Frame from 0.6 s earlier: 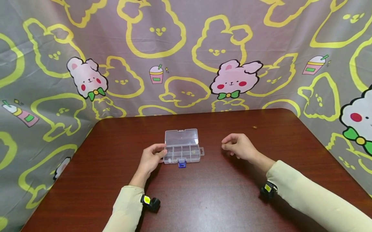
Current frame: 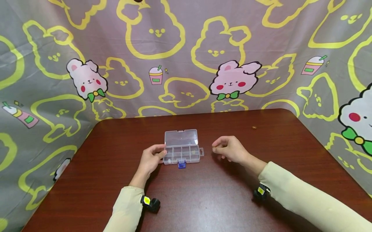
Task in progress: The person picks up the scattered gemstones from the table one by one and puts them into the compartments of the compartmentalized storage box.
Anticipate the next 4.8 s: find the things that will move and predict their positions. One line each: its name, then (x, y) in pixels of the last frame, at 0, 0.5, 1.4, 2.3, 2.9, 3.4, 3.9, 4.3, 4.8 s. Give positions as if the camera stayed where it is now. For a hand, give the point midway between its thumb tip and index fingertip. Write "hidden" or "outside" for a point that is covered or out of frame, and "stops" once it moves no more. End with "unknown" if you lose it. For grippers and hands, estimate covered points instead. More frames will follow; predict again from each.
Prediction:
small yellow gemstone: hidden hidden (198, 150) (188, 152) (185, 153) (185, 154) (184, 157) stops
right hand: (213, 150) (207, 151) (198, 151) (188, 153) (184, 154) (184, 154) (189, 153) (198, 151) (215, 149)

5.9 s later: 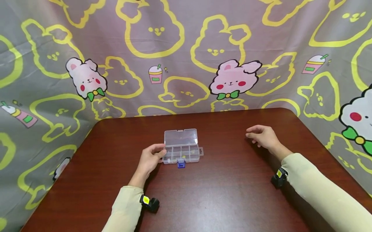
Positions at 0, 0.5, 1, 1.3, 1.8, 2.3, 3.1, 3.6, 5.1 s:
right hand: (247, 133) (253, 130) (253, 128) (253, 127) (253, 126) (253, 127) (253, 128) (253, 128) (223, 143)

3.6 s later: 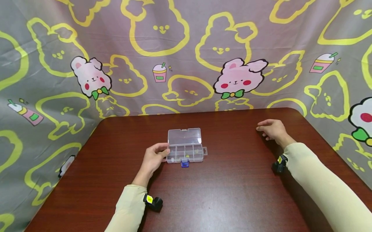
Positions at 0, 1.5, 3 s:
right hand: (258, 128) (227, 143) (198, 154)

